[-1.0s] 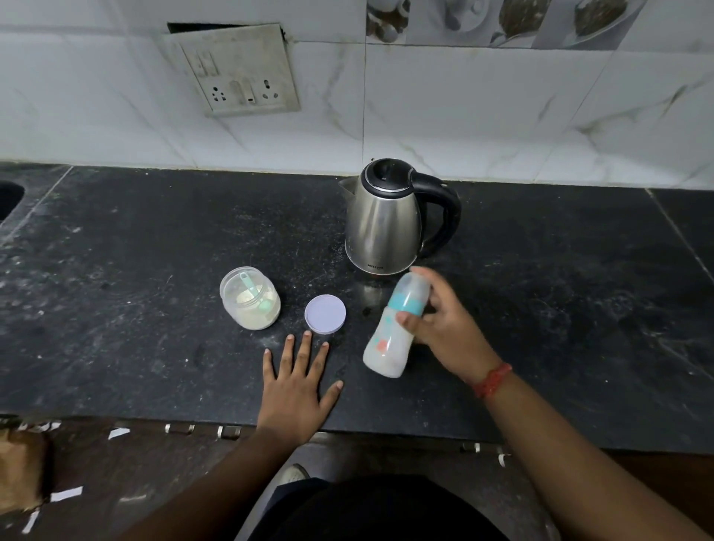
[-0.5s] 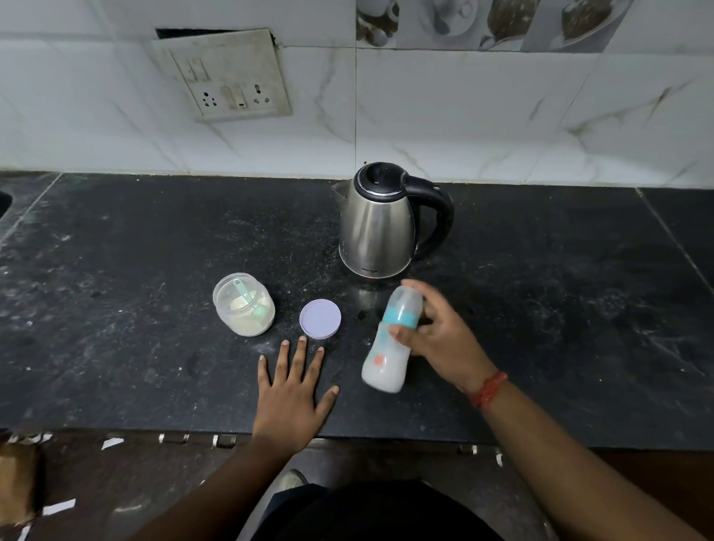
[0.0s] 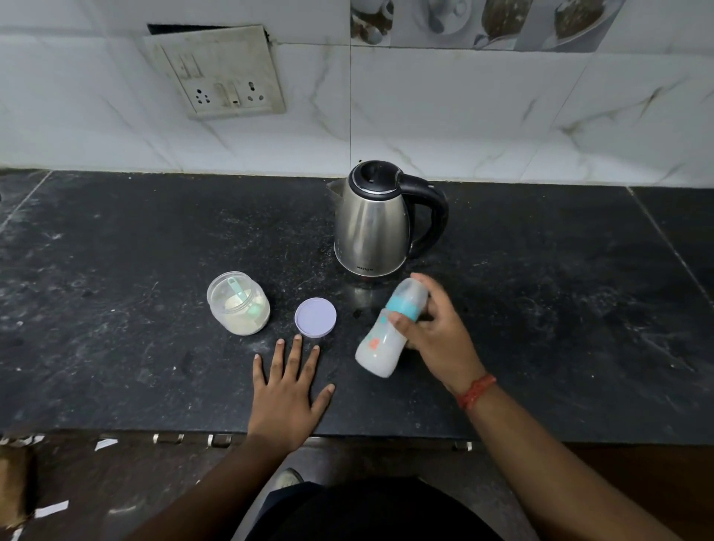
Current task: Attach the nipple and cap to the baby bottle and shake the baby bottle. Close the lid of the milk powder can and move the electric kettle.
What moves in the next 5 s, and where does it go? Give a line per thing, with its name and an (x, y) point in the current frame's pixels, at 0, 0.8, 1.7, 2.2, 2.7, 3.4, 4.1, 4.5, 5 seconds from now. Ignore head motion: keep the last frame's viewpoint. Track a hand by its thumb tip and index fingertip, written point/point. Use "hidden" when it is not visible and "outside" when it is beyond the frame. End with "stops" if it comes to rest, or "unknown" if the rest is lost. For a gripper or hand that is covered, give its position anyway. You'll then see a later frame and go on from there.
baby bottle with teal collar and clear cap: (390, 328) (422, 302) (408, 309) (406, 299) (401, 301) stops
clear milk powder jar: (239, 303) (239, 303) (239, 303) (239, 303) (239, 303) (239, 303) (245, 303) (249, 302) (303, 292)
round lavender lid: (316, 317) (316, 317) (316, 317) (316, 317) (316, 317) (316, 317) (309, 318) (312, 305) (322, 268)
left hand: (329, 384)/(312, 350) (330, 382)/(314, 350) (329, 384)/(313, 350) (328, 383)/(312, 350) (328, 384)/(312, 350) (301, 323)/(277, 276) (253, 328)/(217, 280) (263, 323)/(233, 286) (325, 313)/(291, 265)
right hand: (392, 310)/(413, 276) (418, 296)/(439, 273) (418, 298)/(438, 268) (396, 302)/(417, 264) (390, 315)/(407, 280) (341, 294)/(353, 258) (301, 331)/(308, 290) (301, 319)/(306, 278) (314, 294)/(334, 274)

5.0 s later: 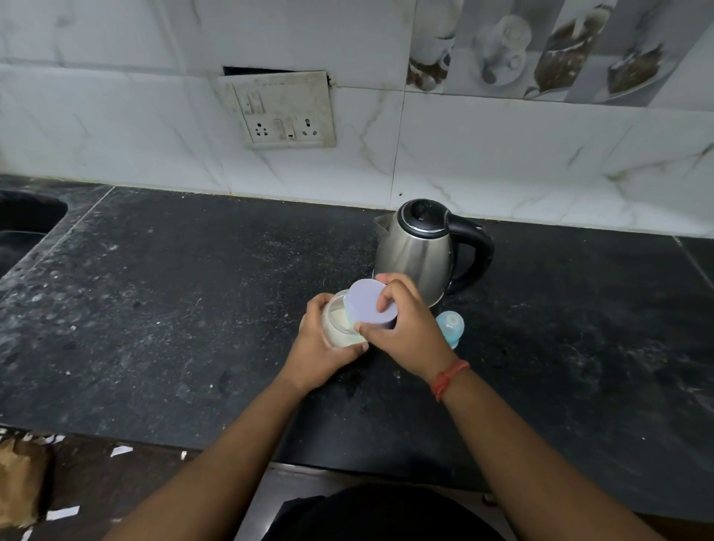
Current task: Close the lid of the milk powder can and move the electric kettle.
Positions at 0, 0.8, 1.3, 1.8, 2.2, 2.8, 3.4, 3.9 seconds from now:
clear milk powder jar: (345, 322) (358, 324) (361, 334) (356, 327) (347, 327) stops
round lavender lid: (370, 302) (367, 308) (370, 313) (360, 308) (348, 311) stops
left hand: (368, 346)/(337, 296) (381, 347)/(355, 293) (378, 355)/(365, 301) (385, 345)/(364, 301) (369, 344)/(339, 298) (366, 353)/(334, 301) (410, 261)/(384, 210) (408, 257)/(386, 211)
right hand: (360, 327)/(382, 309) (362, 333)/(380, 294) (361, 331)/(358, 292) (341, 307)/(369, 292) (339, 337)/(361, 290) (347, 335)/(367, 286) (471, 240)/(483, 216) (467, 235)/(465, 216)

